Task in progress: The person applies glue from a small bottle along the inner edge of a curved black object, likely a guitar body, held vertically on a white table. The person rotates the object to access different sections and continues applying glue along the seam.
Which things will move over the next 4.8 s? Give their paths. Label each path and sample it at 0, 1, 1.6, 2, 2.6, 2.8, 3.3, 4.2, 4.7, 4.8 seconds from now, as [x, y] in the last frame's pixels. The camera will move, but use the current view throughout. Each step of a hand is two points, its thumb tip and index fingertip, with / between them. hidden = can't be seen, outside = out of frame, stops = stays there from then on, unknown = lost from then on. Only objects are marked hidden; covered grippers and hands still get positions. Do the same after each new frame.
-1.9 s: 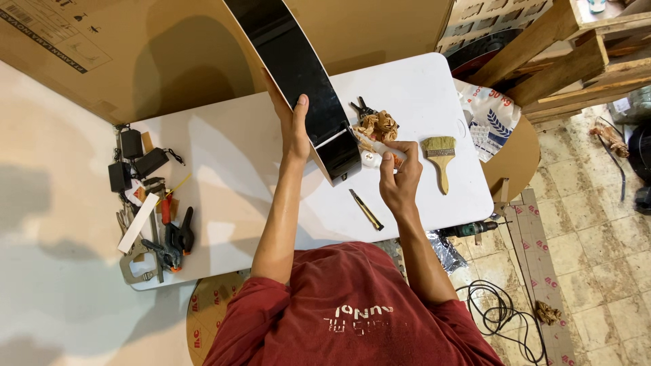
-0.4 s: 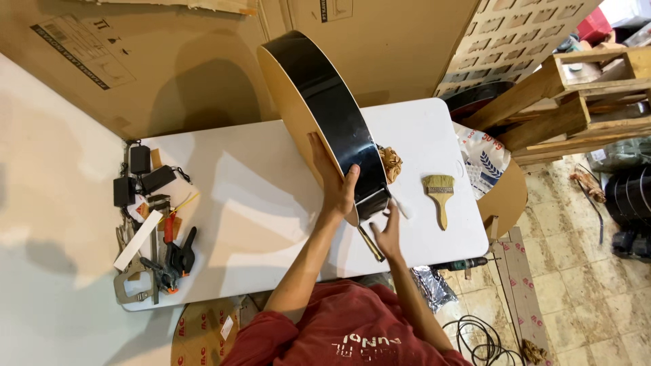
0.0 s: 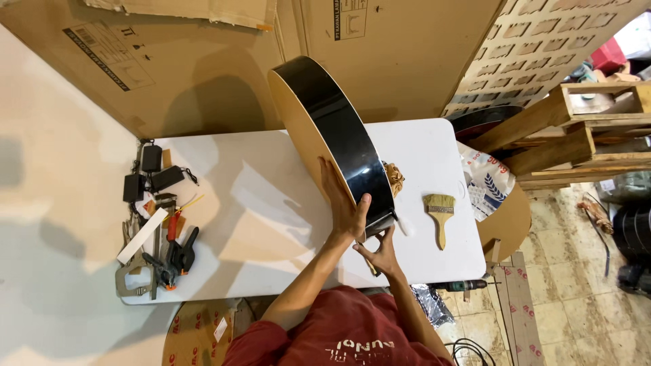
round black-rimmed light box with tan faces and cord: [334, 144] [290, 156] [261, 196] [259, 209] [276, 183] [288, 173] [312, 151] [324, 145] [315, 151] [313, 153]
left hand: [370, 196]/[327, 161] [320, 198]/[276, 176] [235, 212]/[182, 218] [228, 235]/[172, 253] [219, 199]/[205, 189] [238, 179]/[220, 167] [294, 136]/[292, 139] [343, 129]/[301, 110] [321, 145]/[291, 126] [315, 147]/[286, 127]
right hand: [353, 248]/[383, 214] [353, 227]/[369, 192] [341, 242]/[348, 216] [338, 252]/[347, 227] [348, 241]/[360, 208] [351, 240]/[366, 206] [353, 229]/[372, 203] [354, 230]/[373, 216] [354, 232]/[366, 201] [355, 231]/[363, 203]

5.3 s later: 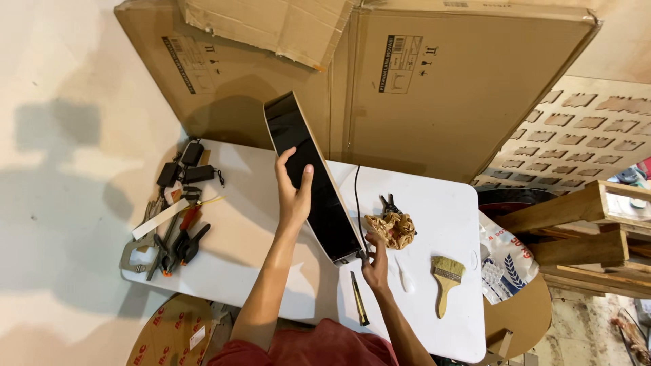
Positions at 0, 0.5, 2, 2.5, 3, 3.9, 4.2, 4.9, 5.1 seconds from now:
round black-rimmed light box with tan faces and cord: [313, 179] [316, 168] [288, 178] [294, 190] [323, 187] [291, 166] [288, 155] [254, 143] [257, 152]
left hand: [308, 165]/[292, 147] [311, 137]/[300, 123] [310, 204]/[292, 153] [340, 191]/[315, 146] [333, 203]/[319, 155] [211, 120]/[259, 104] [200, 114]/[248, 94] [224, 122]/[248, 102] [221, 120]/[248, 101]
right hand: [364, 255]/[366, 235] [365, 248]/[361, 222] [408, 168]/[398, 145] [379, 176]/[389, 160] [332, 208]/[345, 184] [301, 157]/[328, 134] [299, 149]/[324, 127] [271, 131]/[295, 106] [281, 132]/[301, 109]

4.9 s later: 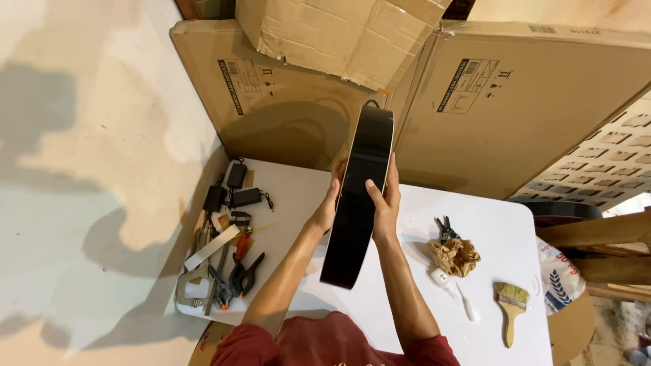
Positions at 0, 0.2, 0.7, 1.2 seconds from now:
round black-rimmed light box with tan faces and cord: [357, 195] [361, 205] [373, 207] [386, 205]
left hand: [337, 179]/[352, 153] [340, 180]/[356, 153] [383, 209]/[355, 180] [404, 239]/[363, 192]
right hand: [371, 180]/[395, 153] [380, 180]/[399, 155] [387, 175]/[406, 148] [428, 195]/[429, 174]

